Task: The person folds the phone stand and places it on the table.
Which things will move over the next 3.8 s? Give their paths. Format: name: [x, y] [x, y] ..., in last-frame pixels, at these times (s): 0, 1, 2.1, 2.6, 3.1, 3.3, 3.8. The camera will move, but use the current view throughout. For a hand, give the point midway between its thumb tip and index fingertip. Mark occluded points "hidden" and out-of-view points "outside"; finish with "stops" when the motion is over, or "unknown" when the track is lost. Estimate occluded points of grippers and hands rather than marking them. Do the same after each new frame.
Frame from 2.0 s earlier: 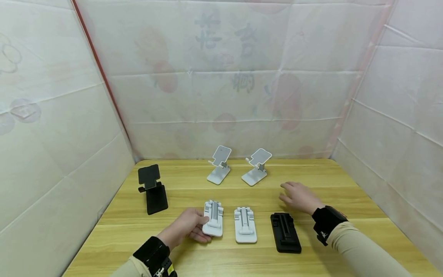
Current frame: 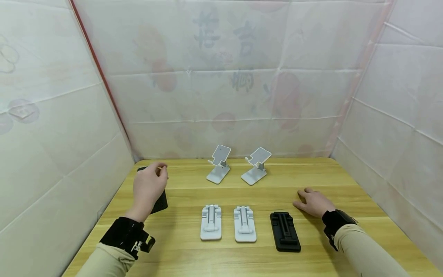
black phone stand: [159, 200] [159, 200] [154, 190] [154, 192] [156, 192] [158, 189] [175, 182]
left hand: [161, 168] [142, 176] [136, 184] [137, 188] [140, 187] [143, 184] [158, 175]

